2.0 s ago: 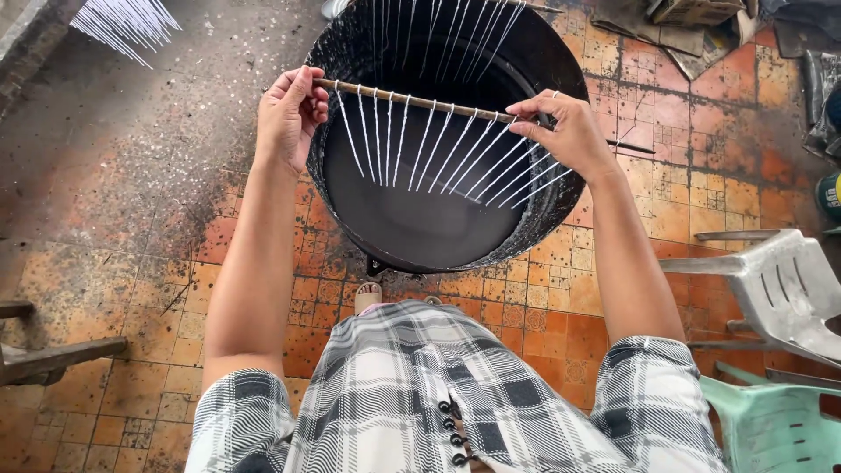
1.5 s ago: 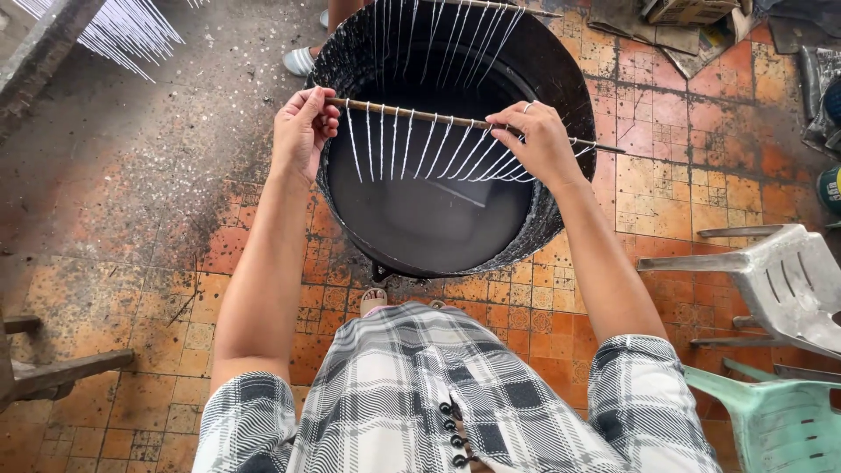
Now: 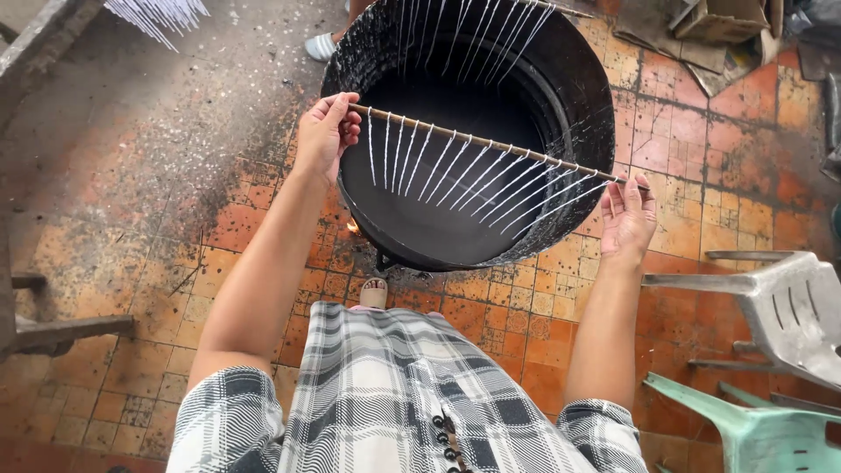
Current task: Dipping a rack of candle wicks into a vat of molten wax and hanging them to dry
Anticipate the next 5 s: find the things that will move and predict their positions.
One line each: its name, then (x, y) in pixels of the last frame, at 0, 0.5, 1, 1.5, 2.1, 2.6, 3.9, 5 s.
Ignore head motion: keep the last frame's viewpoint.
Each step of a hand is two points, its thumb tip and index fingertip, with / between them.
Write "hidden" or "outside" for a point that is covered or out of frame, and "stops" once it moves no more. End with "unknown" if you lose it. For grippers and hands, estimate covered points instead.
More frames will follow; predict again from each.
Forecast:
wooden rod with waxed wicks: (497, 146) (518, 156) (504, 148) (497, 155) (493, 157) (493, 169) (499, 169) (494, 175)
left hand: (343, 95)/(354, 97) (364, 122)/(366, 125) (347, 115)/(360, 120) (346, 124)/(360, 128) (345, 126)/(360, 130) (345, 139)/(361, 146) (341, 143)/(357, 143) (336, 147)/(348, 147)
right hand: (630, 180)/(637, 177) (647, 176)/(659, 172) (659, 170)/(665, 164) (443, 155)/(443, 133) (568, 158)/(598, 139) (645, 191)/(640, 184) (661, 192)/(655, 187) (644, 196)/(649, 197)

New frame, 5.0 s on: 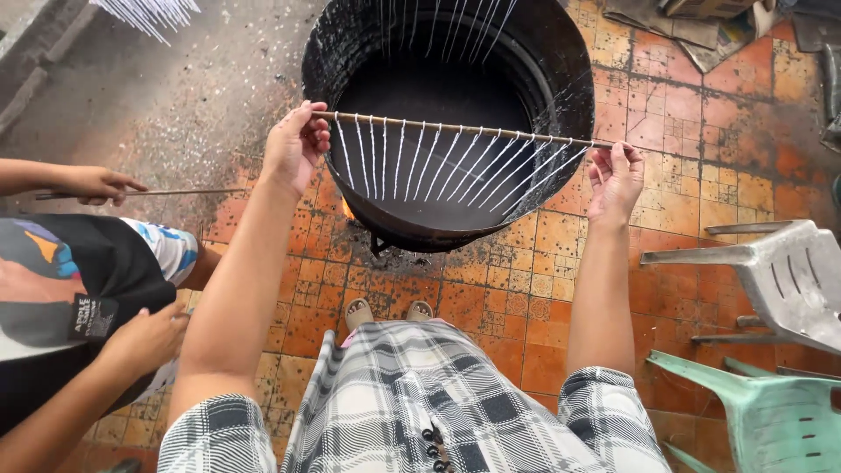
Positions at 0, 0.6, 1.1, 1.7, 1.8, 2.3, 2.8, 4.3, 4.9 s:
wooden rod with waxed wicks: (467, 129) (466, 118) (470, 117) (483, 108) (485, 107) (488, 105) (485, 106) outside outside
left hand: (309, 105)/(322, 107) (347, 91)/(323, 96) (362, 96)/(320, 89) (317, 86)/(333, 82) (319, 85)/(335, 82) (315, 80)/(333, 80) (313, 84)/(326, 82) outside outside
right hand: (618, 145)/(623, 146) (625, 135)/(627, 136) (626, 137)/(627, 137) (652, 128)/(653, 132) (654, 128)/(655, 132) stops

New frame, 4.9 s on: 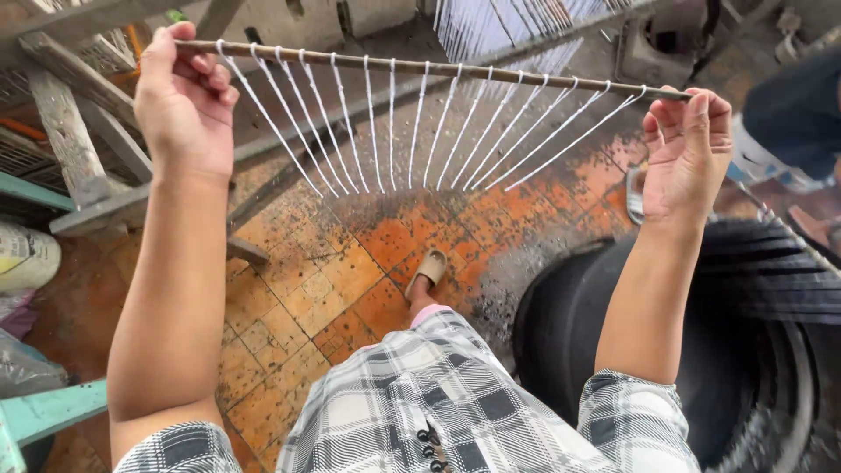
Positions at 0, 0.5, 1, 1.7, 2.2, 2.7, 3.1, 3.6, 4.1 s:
wooden rod with waxed wicks: (436, 68) outside outside outside outside stops
left hand: (170, 39)/(192, 34) outside outside outside outside outside outside outside outside
right hand: (701, 99)/(696, 104) outside outside (500, 57)/(503, 57) (500, 42)/(501, 40) (500, 36)/(501, 34) (516, 23)/(521, 21) (530, 20)/(533, 17) (536, 18)/(545, 18)

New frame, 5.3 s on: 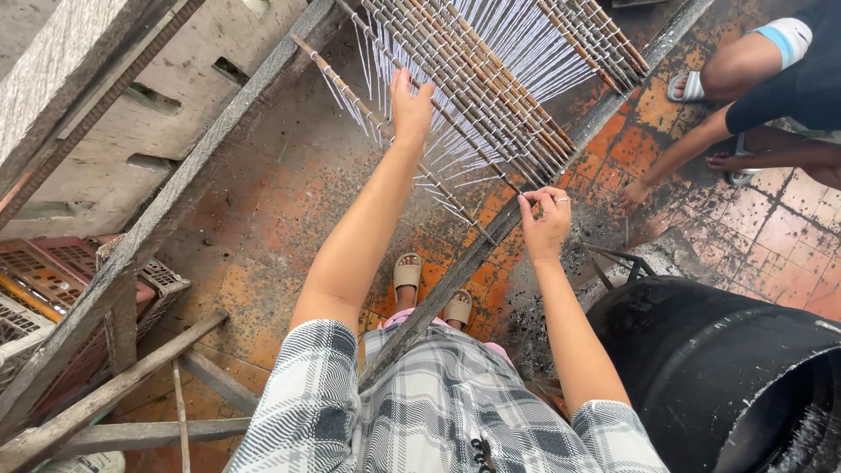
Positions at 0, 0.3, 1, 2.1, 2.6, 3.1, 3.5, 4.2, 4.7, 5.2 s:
wooden rod with waxed wicks: (432, 101) (447, 101) (448, 103) (449, 110) (449, 110) hidden hidden hidden hidden hidden
left hand: (429, 85)/(403, 68) (433, 81)/(410, 63) (434, 85)/(411, 67) (480, 340)/(494, 330) outside outside outside outside outside outside
right hand: (522, 197)/(527, 197) (529, 190)/(537, 188) (527, 192)/(538, 189) (527, 415)/(535, 410) unknown

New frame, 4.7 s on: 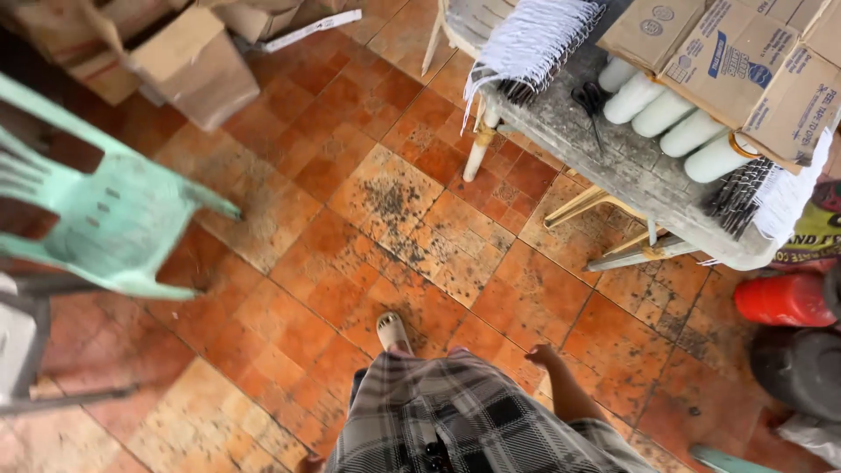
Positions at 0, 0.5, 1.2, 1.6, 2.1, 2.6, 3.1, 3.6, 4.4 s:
dark rod with limp unwaxed wicks: hidden hidden hidden hidden hidden hidden (574, 16) (573, 35) (574, 25)
left hand: (300, 427)/(296, 431) (311, 188)/(310, 183) (403, 149)/(402, 154) (302, 21)/(304, 29) (374, 29)/(377, 31) outside outside outside outside
right hand: (519, 359)/(527, 353) (482, 285)/(490, 285) (484, 107)/(496, 111) (462, 73)/(462, 75) outside/(431, 11) (505, 27)/(510, 31) (515, 70)/(526, 71) (521, 99)/(525, 108) (529, 80)/(526, 89)

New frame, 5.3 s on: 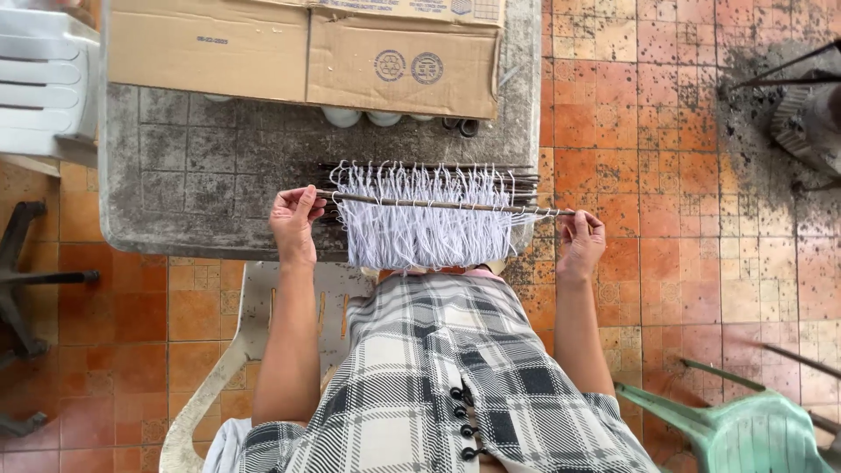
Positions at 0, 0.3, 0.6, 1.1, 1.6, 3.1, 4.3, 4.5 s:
dark rod with limp unwaxed wicks: (442, 205) (484, 217) (561, 242) (768, 316) outside outside outside outside
left hand: (314, 186)/(308, 192) (363, 180)/(358, 185) (448, 183)/(449, 187) (648, 221)/(647, 224) (795, 245)/(783, 252) outside outside outside
right hand: (580, 211)/(585, 215) (617, 244)/(621, 249) (678, 287)/(679, 291) outside outside outside outside outside

